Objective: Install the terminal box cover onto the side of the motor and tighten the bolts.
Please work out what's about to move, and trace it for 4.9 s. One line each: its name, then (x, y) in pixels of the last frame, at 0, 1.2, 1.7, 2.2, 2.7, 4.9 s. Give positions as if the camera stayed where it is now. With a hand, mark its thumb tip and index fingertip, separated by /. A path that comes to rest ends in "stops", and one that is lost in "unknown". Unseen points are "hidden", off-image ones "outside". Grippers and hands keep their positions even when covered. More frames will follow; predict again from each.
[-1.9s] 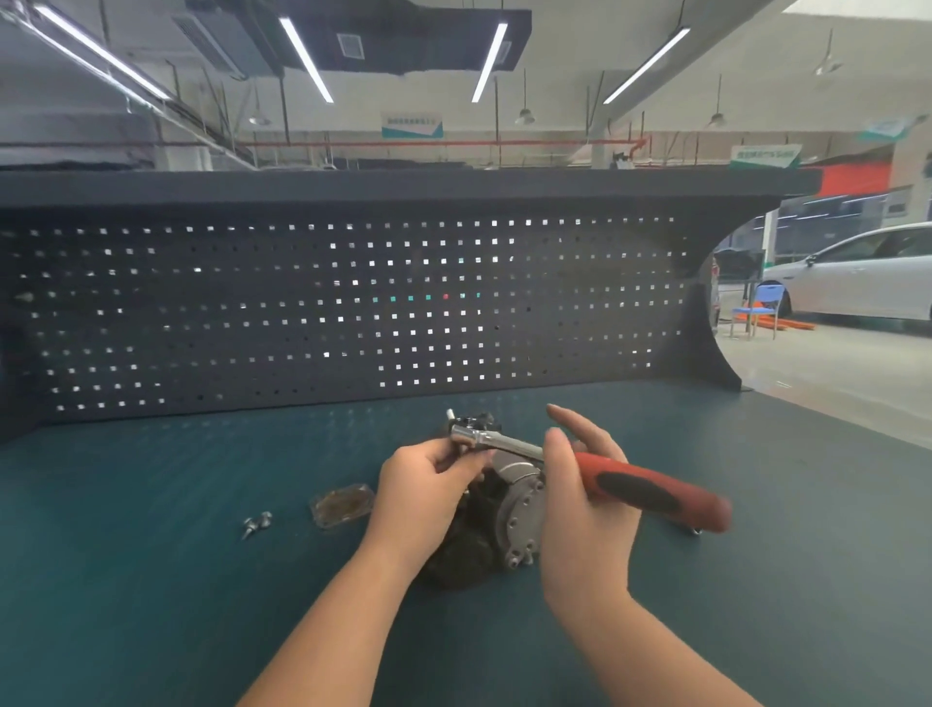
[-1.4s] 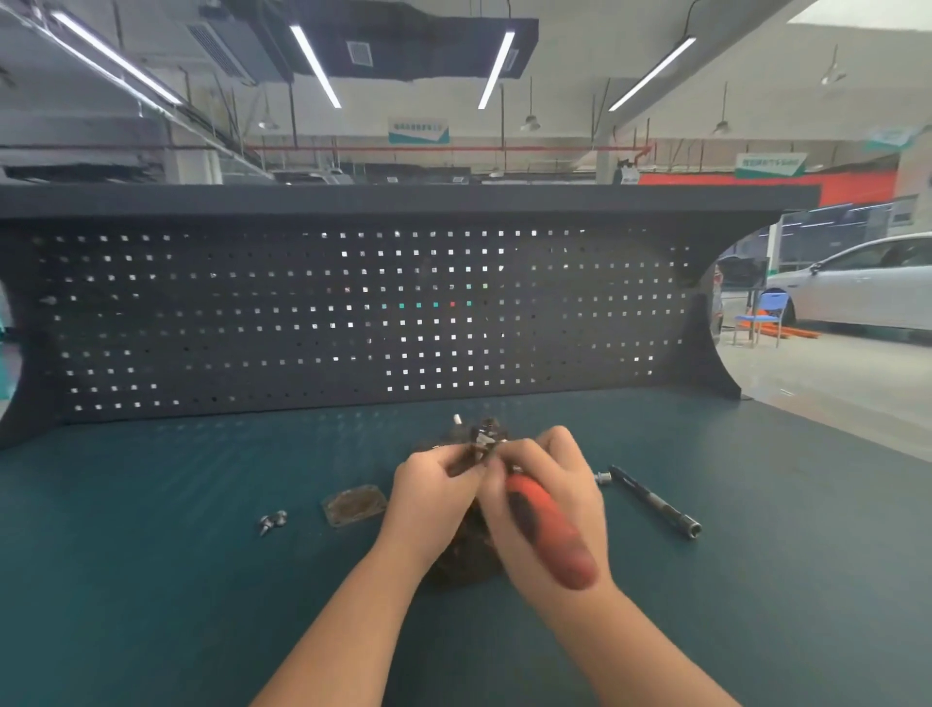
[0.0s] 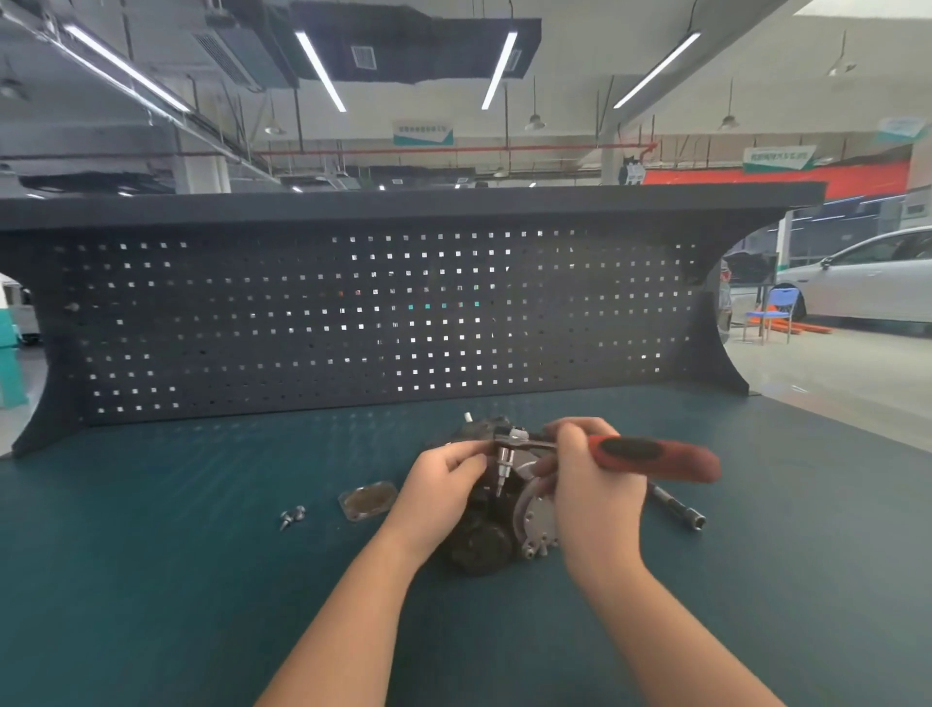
red-handled ratchet wrench: (609, 452) (596, 483) (619, 465) (623, 469) (627, 471) hidden
right hand: (561, 435)/(542, 437) (550, 457)/(530, 454) (572, 444)/(549, 443) (569, 446)/(550, 439) (572, 451)/(556, 443) unknown

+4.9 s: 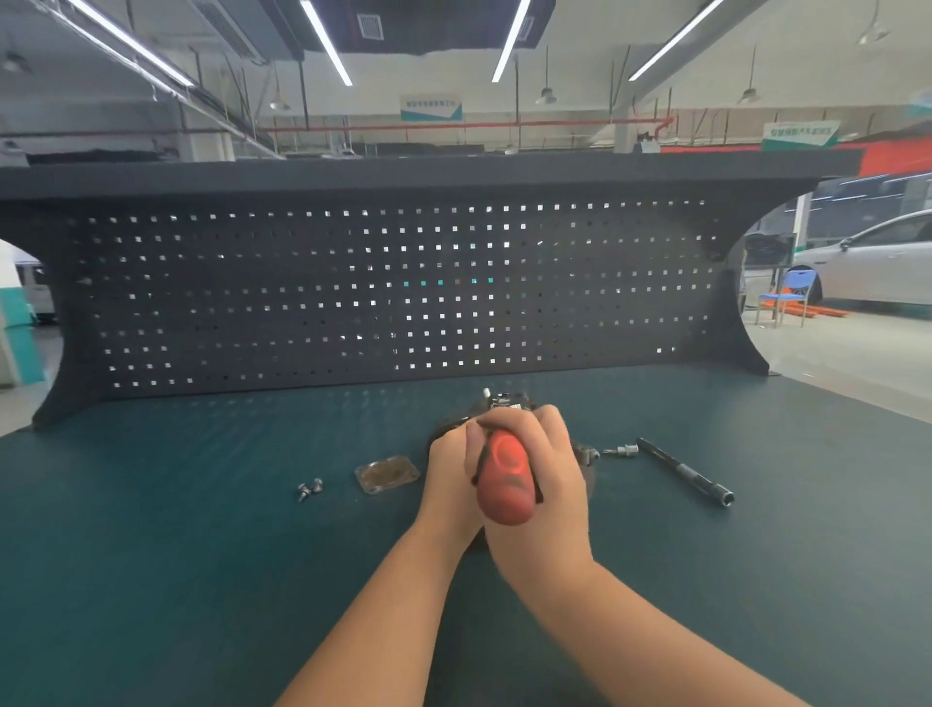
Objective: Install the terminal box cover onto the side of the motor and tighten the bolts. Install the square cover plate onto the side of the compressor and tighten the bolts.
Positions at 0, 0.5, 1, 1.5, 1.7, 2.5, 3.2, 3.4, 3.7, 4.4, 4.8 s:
red-handled ratchet wrench: hidden (625, 427) (602, 460) (609, 454) (625, 430) (565, 443) (697, 442) (708, 457) (766, 511) (737, 516) (737, 516)
metal compressor with motor: (502, 404) (502, 404) (502, 404) (502, 404) (502, 404) (502, 404) (528, 473) (551, 479) (569, 484) (542, 513) (541, 518)

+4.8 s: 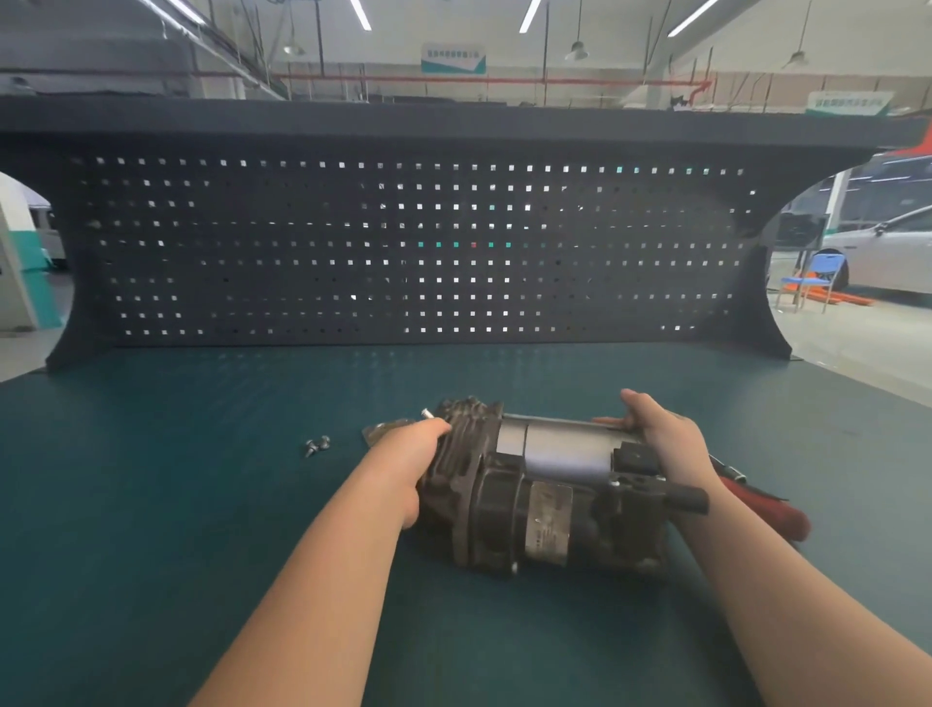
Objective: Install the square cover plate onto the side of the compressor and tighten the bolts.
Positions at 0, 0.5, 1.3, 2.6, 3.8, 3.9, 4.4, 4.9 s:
metal compressor with motor: (546, 488) (549, 491) (514, 437) stops
square metal cover plate: (382, 433) (382, 433) hidden hidden (369, 306) (405, 339) (437, 386) (453, 380)
left hand: (456, 424)/(456, 443) (426, 396)/(428, 447) (352, 359)/(388, 402) (352, 376)/(412, 376) (329, 278)/(358, 290) (376, 289)/(402, 308) (436, 311)/(446, 320) (412, 365)/(452, 338)
right hand: (617, 395)/(635, 425) (609, 407)/(602, 425) (621, 365)/(578, 349) (632, 367)/(600, 353) (640, 378)/(603, 369) (640, 377)/(603, 368) (641, 377)/(604, 366) (477, 355)/(469, 316)

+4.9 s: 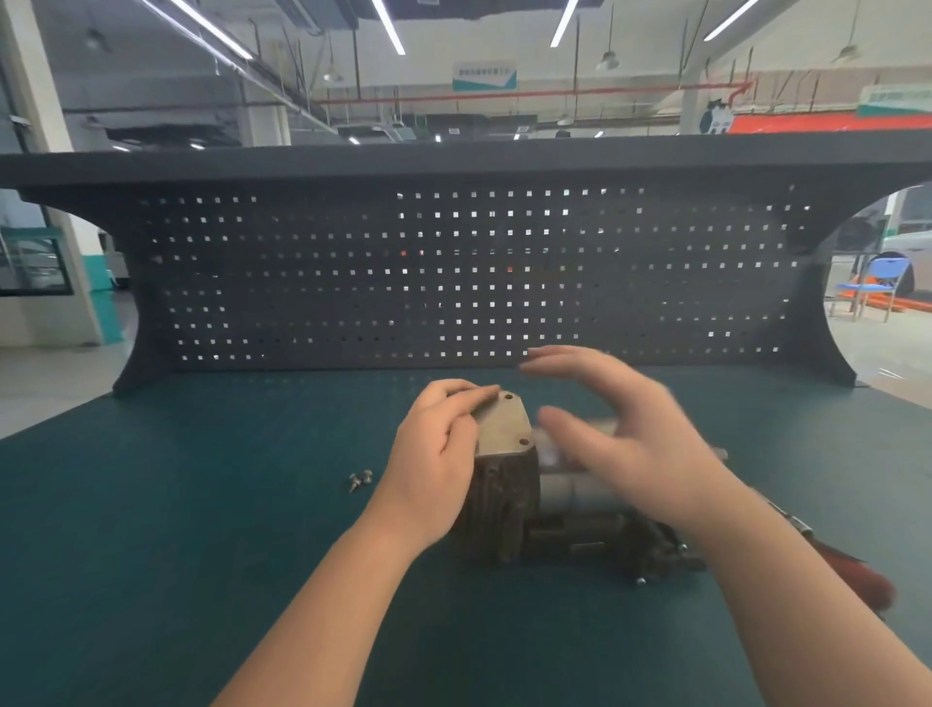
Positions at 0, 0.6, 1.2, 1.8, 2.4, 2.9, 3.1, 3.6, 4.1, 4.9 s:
square metal cover plate: (498, 424) (482, 423) stops
left hand: (459, 413)/(497, 385) (441, 436)/(452, 387) (451, 469)/(455, 398) (451, 472)/(457, 396) (466, 482)/(454, 397) (462, 475)/(451, 397) (485, 478)/(452, 391) (516, 517)/(453, 359) (452, 481)/(445, 394) (453, 479)/(446, 405)
right hand: (527, 413)/(518, 373) (499, 465)/(494, 377) (491, 468)/(483, 396) (511, 464)/(488, 396) (509, 471)/(485, 403) (481, 485)/(492, 338) (468, 481)/(489, 331) (483, 471)/(483, 364) (482, 458)/(468, 409) (485, 464)/(464, 399)

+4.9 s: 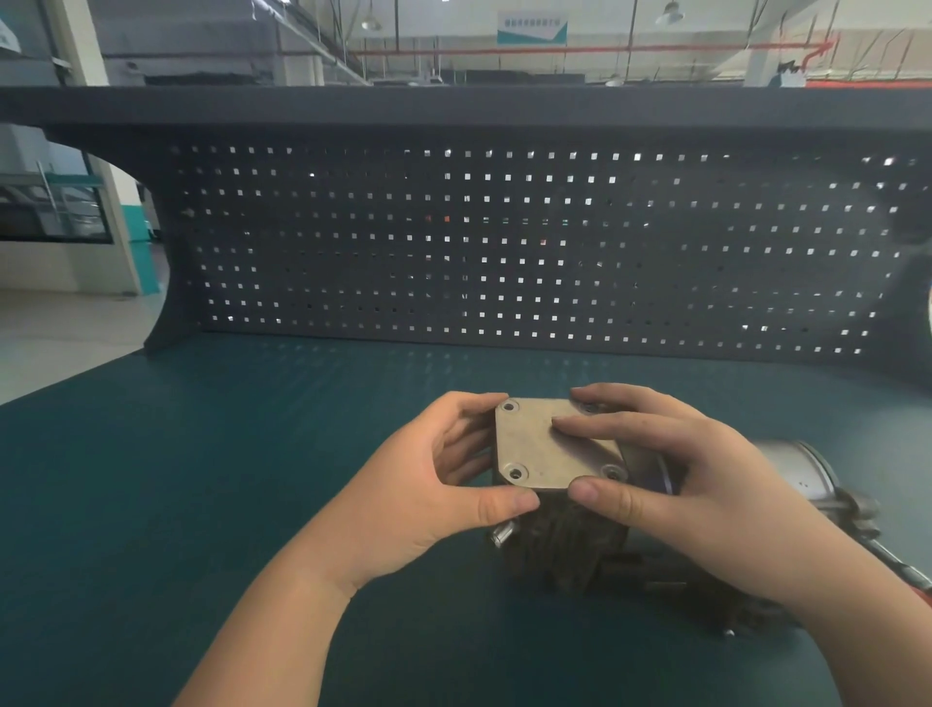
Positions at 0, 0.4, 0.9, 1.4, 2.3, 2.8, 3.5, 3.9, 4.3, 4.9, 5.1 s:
small silver bolt: (391, 473) (391, 473) (390, 468) (504, 373) (515, 397) stops
small silver bolt: (392, 466) (392, 466) (392, 466) (392, 466) (392, 466) (392, 466) (474, 377) (535, 455) (529, 464) stops
left hand: (526, 509)/(513, 409) (349, 382)/(356, 362) (398, 472)/(383, 475) (497, 374)/(498, 361) (504, 387)/(519, 388) (375, 435)/(380, 432) (461, 374)/(458, 360) (528, 469)/(535, 435) (517, 480)/(523, 475) (544, 481)/(527, 443) (532, 480)/(518, 432)

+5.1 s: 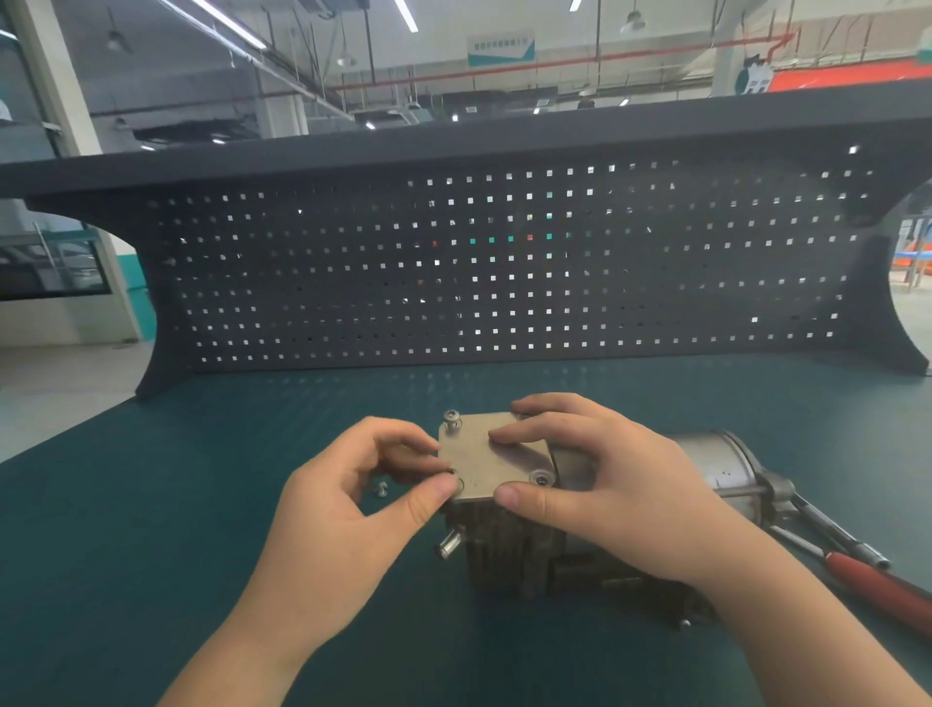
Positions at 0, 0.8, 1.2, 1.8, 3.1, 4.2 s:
small silver bolt: (382, 488) (382, 488) (384, 481) (513, 363) (569, 426) (535, 434)
left hand: (454, 494)/(443, 450) (375, 457)/(379, 446) (371, 487)/(386, 485) (469, 399)/(465, 377) (522, 413)/(531, 416) (516, 402)/(530, 408)
right hand: (498, 505)/(478, 433) (493, 506)/(489, 409) (495, 503)/(491, 409) (491, 506)/(520, 350) (553, 438)/(551, 402) (537, 479)/(533, 471)

